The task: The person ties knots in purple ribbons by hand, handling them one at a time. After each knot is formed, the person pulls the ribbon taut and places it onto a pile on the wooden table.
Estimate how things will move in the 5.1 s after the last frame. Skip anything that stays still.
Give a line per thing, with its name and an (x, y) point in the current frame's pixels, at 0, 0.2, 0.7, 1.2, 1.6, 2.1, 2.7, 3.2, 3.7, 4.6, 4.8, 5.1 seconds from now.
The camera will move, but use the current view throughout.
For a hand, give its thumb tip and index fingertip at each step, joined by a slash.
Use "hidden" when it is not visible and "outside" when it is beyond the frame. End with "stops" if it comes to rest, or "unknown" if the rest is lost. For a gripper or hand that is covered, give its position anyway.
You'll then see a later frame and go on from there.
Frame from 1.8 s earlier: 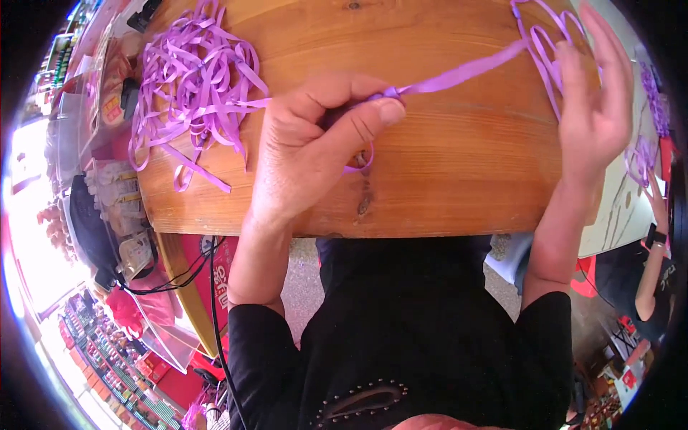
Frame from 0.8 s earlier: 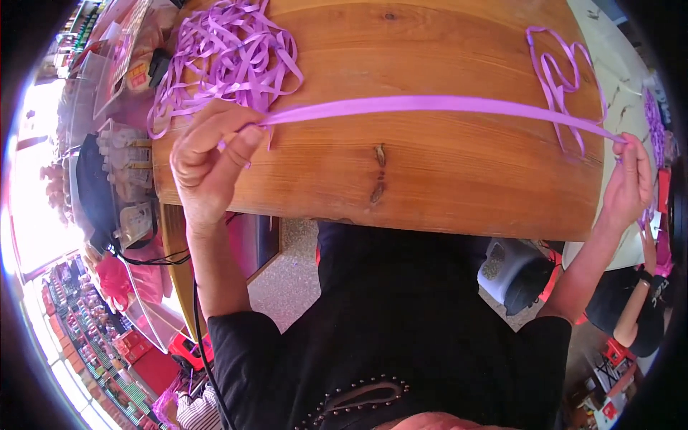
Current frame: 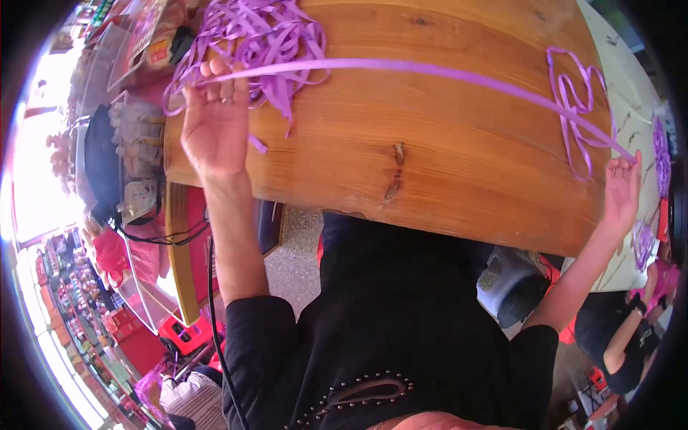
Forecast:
purple ribbon with clasp ends: (430, 70) (440, 106) (453, 130) (464, 122) (467, 120) (454, 125) (475, 128) (510, 78) (509, 98) (460, 93) (446, 154) (447, 178)
left hand: (181, 89)/(191, 75) (198, 73)/(223, 71) (375, 77)/(390, 71) (446, 102)/(449, 99) (450, 113)/(452, 96) (434, 98)/(445, 90) (456, 96)/(461, 80) (452, 76)/(457, 52) (435, 82)/(450, 58) (275, 31)/outside (357, 53)/(394, 41) (440, 118)/(450, 117)
right hand: (634, 169)/(633, 150) (645, 172)/(643, 155) (545, 102)/(535, 75) (492, 119)/(489, 92) (493, 114)/(491, 87) (500, 99)/(482, 84) (486, 94)/(482, 85) (476, 109)/(455, 69) (438, 114)/(446, 78) (497, 130)/(491, 100) (499, 146)/(502, 112) (500, 141)/(492, 105)

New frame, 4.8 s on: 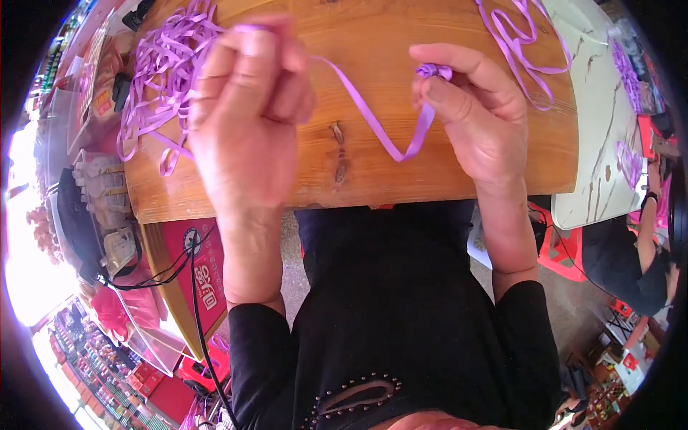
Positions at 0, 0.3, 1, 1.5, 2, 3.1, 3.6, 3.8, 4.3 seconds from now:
purple ribbon with clasp ends: (365, 113) (382, 140) (397, 150) (391, 132) (390, 136) (404, 146) (376, 66) (379, 112) (400, 145)
left hand: (241, 44)/(275, 20) (355, 81)/(368, 77) (383, 112)/(385, 100) (356, 110)/(382, 104) (373, 112)/(376, 93) (387, 89)/(386, 70) (228, 22)/(270, 7) (183, 44)/(216, 39) (354, 68)/(365, 48)
right hand: (429, 90)/(420, 53) (429, 85)/(410, 51) (420, 100)/(405, 59) (396, 110)/(385, 89) (397, 104)/(385, 86) (432, 93)/(445, 46) (589, 87)/(573, 61) (591, 68)/(582, 39) (440, 58)/(429, 31)

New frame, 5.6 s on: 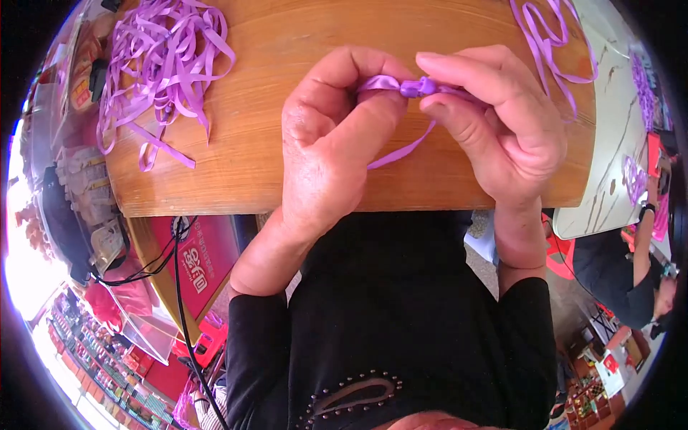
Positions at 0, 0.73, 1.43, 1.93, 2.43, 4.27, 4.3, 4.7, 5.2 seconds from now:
purple ribbon with clasp ends: (398, 154) (402, 149) (410, 147) (413, 144) (410, 142) (409, 143) (409, 143) (425, 129) (444, 98)
left hand: (394, 91)/(403, 71) (382, 76)/(394, 56) (408, 86)/(415, 63) (413, 94)/(420, 83) (416, 115)/(418, 88) (424, 107)/(427, 90) (424, 106)/(426, 90) (425, 105)/(430, 95) (429, 113)/(431, 89)
right hand: (430, 98)/(431, 66) (457, 86)/(466, 62) (453, 84)/(452, 64) (448, 98)/(446, 77) (445, 111)/(453, 85) (453, 94)/(452, 77) (452, 94)/(451, 77) (450, 96)/(452, 75) (450, 105)/(456, 79)

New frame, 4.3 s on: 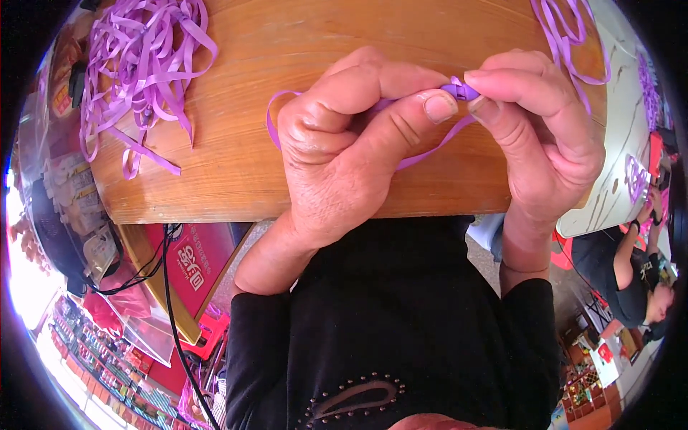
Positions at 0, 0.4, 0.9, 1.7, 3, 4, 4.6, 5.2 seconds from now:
purple ribbon with clasp ends: (425, 155) (444, 140) (469, 105) (475, 141) (468, 131) (472, 118) (462, 107) (440, 136)
left hand: (444, 113)/(449, 94) (445, 110)/(452, 100) (450, 121)/(454, 93) (465, 172)/(457, 136) (443, 122)/(454, 133) (455, 133)/(456, 126) (448, 125)/(450, 103) (429, 119)/(444, 103)
right hand: (476, 98)/(479, 80) (473, 101)/(481, 79) (476, 113)/(486, 85) (482, 177)/(486, 124) (469, 148)/(467, 94) (474, 130)/(466, 74) (484, 117)/(473, 71) (479, 125)/(463, 77)

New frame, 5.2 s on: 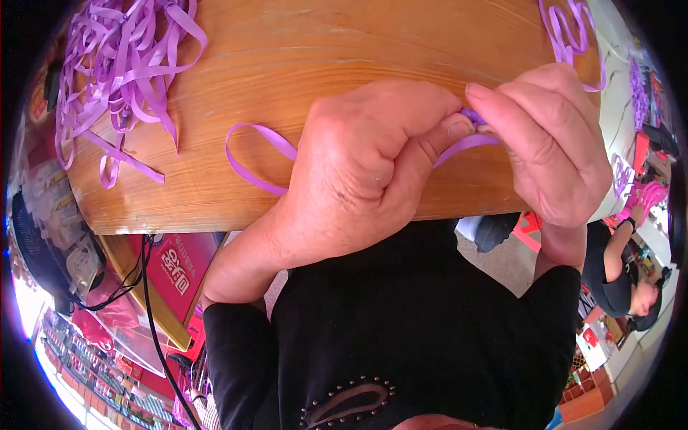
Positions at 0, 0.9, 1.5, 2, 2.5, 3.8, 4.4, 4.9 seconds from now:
purple ribbon with clasp ends: (457, 146) (456, 141) (457, 135) (483, 139) (263, 115) (451, 104) (504, 126) (486, 117)
left hand: (446, 128)/(462, 112) (454, 99)/(468, 107) (447, 121)/(457, 100) (454, 152)/(461, 120) (442, 184)/(467, 142) (435, 78)/(454, 82) (456, 111)/(452, 79) (459, 110)/(473, 104)
right hand: (494, 135)/(489, 89) (476, 104)/(452, 45) (481, 117)/(464, 54) (496, 145)/(494, 105) (480, 194)/(495, 164) (477, 99)/(478, 59) (600, 89)/(591, 73) (516, 147)/(548, 103)

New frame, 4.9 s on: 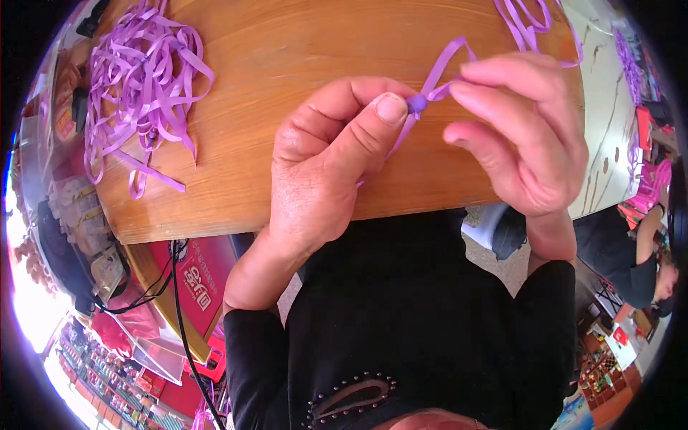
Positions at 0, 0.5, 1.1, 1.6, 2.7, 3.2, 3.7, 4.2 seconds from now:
purple ribbon with clasp ends: (421, 102) (420, 168) (393, 217) (378, 246) (376, 230) (370, 223) (358, 189) (378, 243)
left hand: (392, 100)/(410, 95) (385, 160)/(404, 144) (375, 219)/(373, 193) (365, 247)/(363, 240) (360, 227)/(356, 231) (359, 224)/(356, 222) (352, 191)/(346, 187) (346, 157)/(342, 139)
right hand: (464, 124)/(473, 75) (438, 178)/(443, 145) (410, 225)/(417, 211) (391, 248)/(397, 235) (394, 203)/(377, 227) (391, 226)/(377, 204) (376, 188)/(371, 183) (381, 158)/(353, 136)

